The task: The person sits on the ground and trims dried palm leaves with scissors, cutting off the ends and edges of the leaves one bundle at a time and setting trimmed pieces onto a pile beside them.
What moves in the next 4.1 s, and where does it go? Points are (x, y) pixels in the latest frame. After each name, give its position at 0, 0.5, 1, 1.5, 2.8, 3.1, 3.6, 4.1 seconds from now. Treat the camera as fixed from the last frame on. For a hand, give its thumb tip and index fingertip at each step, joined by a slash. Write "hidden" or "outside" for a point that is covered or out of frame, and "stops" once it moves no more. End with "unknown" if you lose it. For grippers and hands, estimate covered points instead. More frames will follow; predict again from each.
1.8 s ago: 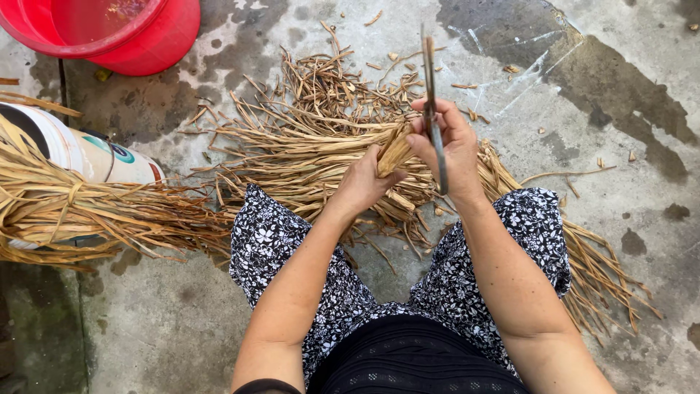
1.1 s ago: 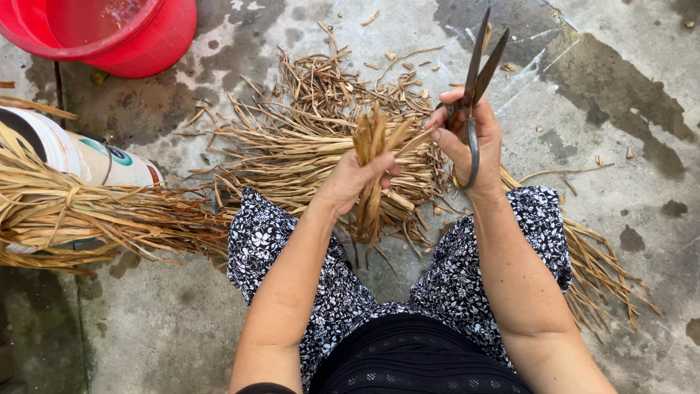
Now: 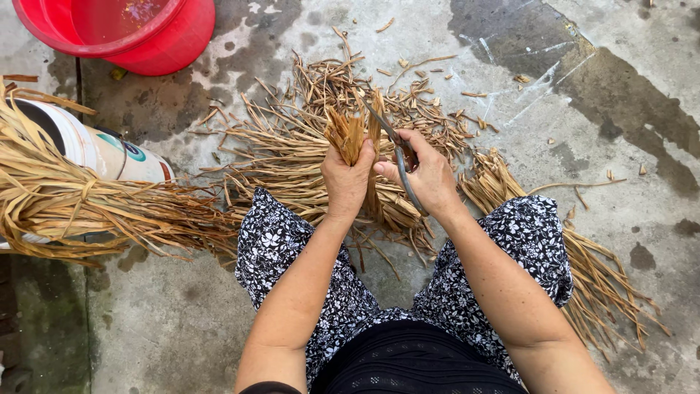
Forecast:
large metal scissors: (397, 148) (394, 144) (418, 128) (384, 146) outside (523, 194) (511, 177) (536, 114)
bundle of dried palm leaves: (357, 153) (357, 152) (362, 149) (366, 147) outside (535, 221) (528, 215) hidden
left hand: (368, 143)/(363, 139) (368, 141)/(367, 136) (375, 139)/(377, 129) (379, 145)/(388, 129) (377, 163)/(378, 146) (349, 158)/(352, 147) (304, 254)/(303, 255) (316, 272)/(316, 271)
right hand: (377, 169)/(397, 135) (377, 164)/(393, 137) (394, 151)/(406, 122) (376, 169)/(391, 122) outside (527, 197)/(534, 180) (508, 184)/(518, 170) (511, 127)/(521, 110)

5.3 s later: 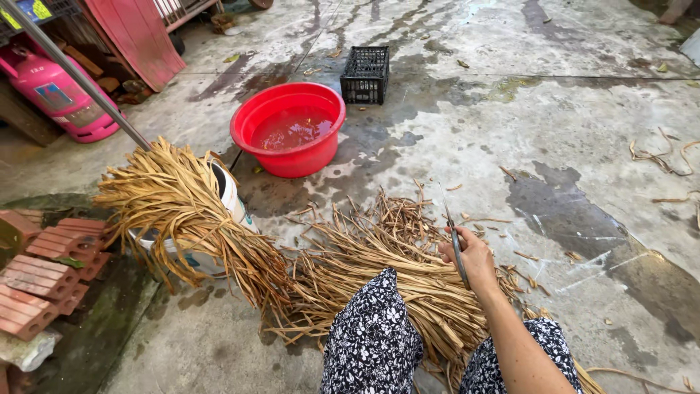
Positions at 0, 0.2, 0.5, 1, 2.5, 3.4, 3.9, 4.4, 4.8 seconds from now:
large metal scissors: (453, 233) (452, 233) (453, 232) (478, 244) (499, 232) (503, 229) (487, 237) (439, 254) (423, 250)
bundle of dried palm leaves: hidden hidden hidden hidden (409, 272) (389, 192) (384, 211) (378, 212) (372, 218)
left hand: (337, 375)/(342, 377) (334, 376)/(340, 378) (334, 361)/(341, 364) (341, 376)/(350, 379) (420, 273)/(422, 269) (402, 192)/(406, 187) (391, 204)/(398, 211) (383, 215)/(385, 218) (379, 226)/(373, 223)
right hand: (439, 246)/(447, 230) (438, 247)/(447, 230) (440, 245)/(449, 229) (463, 241)/(468, 228) (480, 241)/(483, 232) (484, 235)/(486, 228) (466, 248)/(471, 226) (427, 273)/(426, 248) (413, 267)/(412, 250)

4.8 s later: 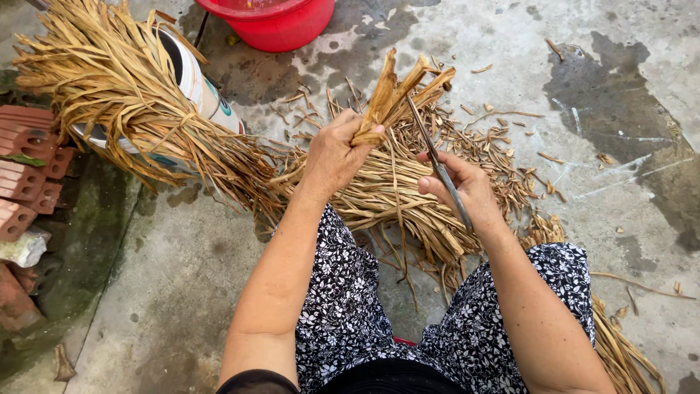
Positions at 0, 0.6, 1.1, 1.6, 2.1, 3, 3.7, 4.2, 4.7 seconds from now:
large metal scissors: (435, 162) (462, 143) (529, 125) (570, 125) (463, 150) (585, 151) (590, 164) (611, 164) (576, 165)
bundle of dried palm leaves: (374, 120) (341, 116) (294, 120) (229, 121) (383, 115) (470, 149) (483, 178) (488, 186) (506, 185)
left hand: (382, 132)/(375, 127) (352, 121)/(353, 119) (302, 117)/(303, 123) (248, 104)/(245, 107) (408, 113)/(415, 100) (485, 143)/(493, 150) (498, 180)/(504, 183) (504, 198)/(503, 199) (520, 205)/(531, 160)
right hand: (421, 182)/(422, 160) (439, 158)/(443, 143) (504, 131)/(505, 123) (545, 126)/(542, 117) (442, 170)/(451, 142) (538, 156)/(561, 141) (542, 166)/(567, 155) (555, 168)/(588, 154) (523, 170)/(565, 154)

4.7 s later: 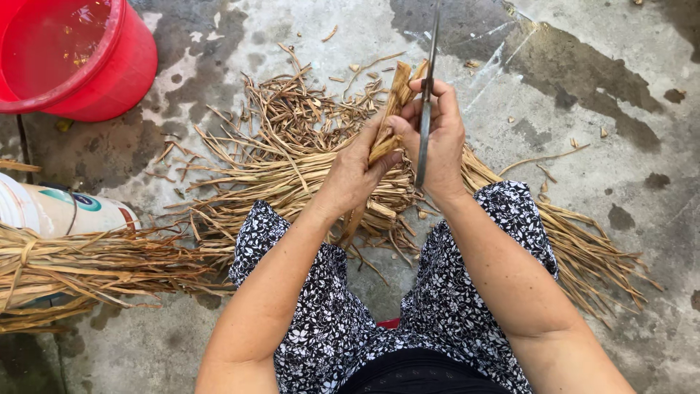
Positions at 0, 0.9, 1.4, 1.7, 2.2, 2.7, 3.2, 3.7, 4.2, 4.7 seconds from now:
large metal scissors: (428, 92) (437, 84) (383, 127) (375, 123) (397, 105) (454, 82) (456, 80) (417, 114) (433, 106) (430, 101)
bundle of dried palm leaves: (381, 142) (356, 137) (326, 129) (327, 125) (334, 124) (361, 146) (364, 147) (323, 130) (326, 134) (325, 137)
left hand: (401, 155)/(387, 109) (379, 141)/(379, 133) (348, 116)/(344, 111) (349, 116)/(346, 109) (356, 122)/(354, 113) (388, 153)/(392, 149) (391, 154)/(396, 146) (342, 121)/(344, 116) (344, 123)/(347, 118) (331, 118)/(347, 120)
right hand: (389, 120)/(414, 87) (394, 116)/(413, 84) (358, 154)/(371, 113) (354, 148)/(363, 120) (372, 122)/(378, 115) (412, 113)/(427, 82) (410, 109)/(428, 83) (394, 135)/(402, 110) (406, 129)/(413, 118) (398, 131)/(409, 106)

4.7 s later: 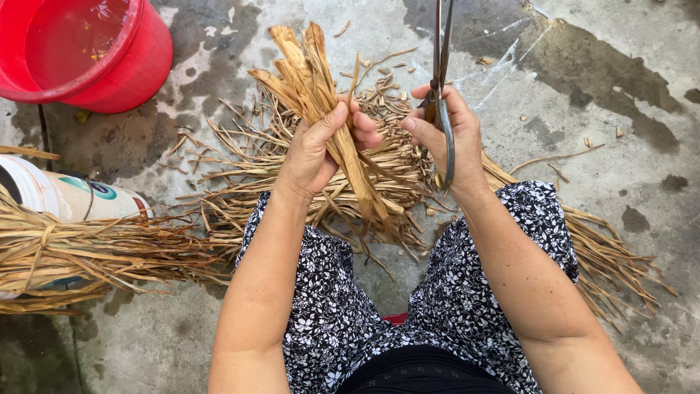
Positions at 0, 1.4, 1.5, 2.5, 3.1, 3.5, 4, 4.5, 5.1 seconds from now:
large metal scissors: (439, 92) (451, 83) (453, 83) (417, 106) (426, 99) (446, 96) (454, 78) (463, 75) (449, 83)
bundle of dried palm leaves: (334, 126) (365, 145) (367, 144) (360, 133) (380, 142) (376, 145) (376, 144) (364, 145) (365, 136)
left hand: (340, 107)/(355, 110) (391, 142)/(393, 131) (391, 141)/(394, 130) (382, 124)/(383, 120) (402, 142)/(397, 111) (388, 142)/(378, 114) (390, 132)/(397, 124) (372, 114)/(377, 116) (387, 129)/(383, 121)
right hand: (405, 122)/(417, 97) (413, 113)/(428, 83) (416, 114)/(427, 83) (392, 120)/(402, 110) (390, 129)/(410, 95) (395, 124)/(432, 84) (417, 109)/(433, 76) (425, 109)/(437, 74) (411, 111)/(425, 79)

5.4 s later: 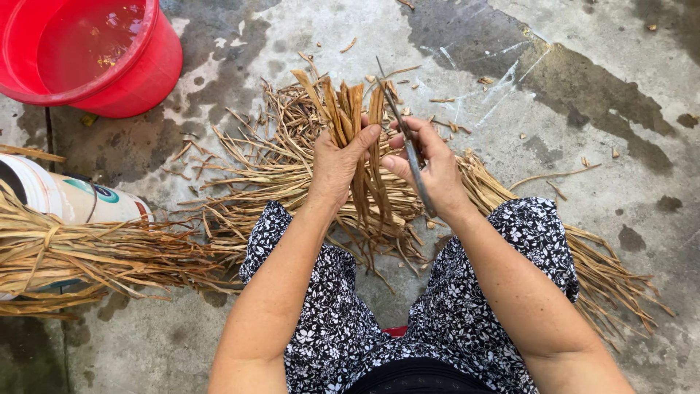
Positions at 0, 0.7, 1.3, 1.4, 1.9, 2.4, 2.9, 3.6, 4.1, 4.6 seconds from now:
large metal scissors: (407, 136) (418, 122) (423, 122) (432, 116) (478, 96) (428, 138) (428, 128) (455, 109) (446, 112) (408, 137)
bundle of dried palm leaves: (359, 148) (374, 154) (383, 153) (385, 153) (377, 161) (345, 147) (347, 149) (382, 166) (383, 169) (363, 150)
left hand: (374, 130)/(369, 124) (390, 136)/(392, 134) (402, 151)/(389, 132) (408, 154)/(403, 129) (393, 155)/(394, 147) (359, 136)/(359, 133) (360, 135)/(361, 128) (403, 157)/(402, 145) (399, 156)/(401, 143) (375, 131)/(372, 122)
right hand: (383, 161)/(398, 123) (394, 139)/(403, 127) (393, 147)/(409, 116) (401, 141)/(415, 115) (436, 121)/(453, 96) (413, 156)/(410, 140) (412, 149)/(413, 139) (420, 130)/(436, 103) (415, 140)/(426, 109) (382, 161)/(405, 126)

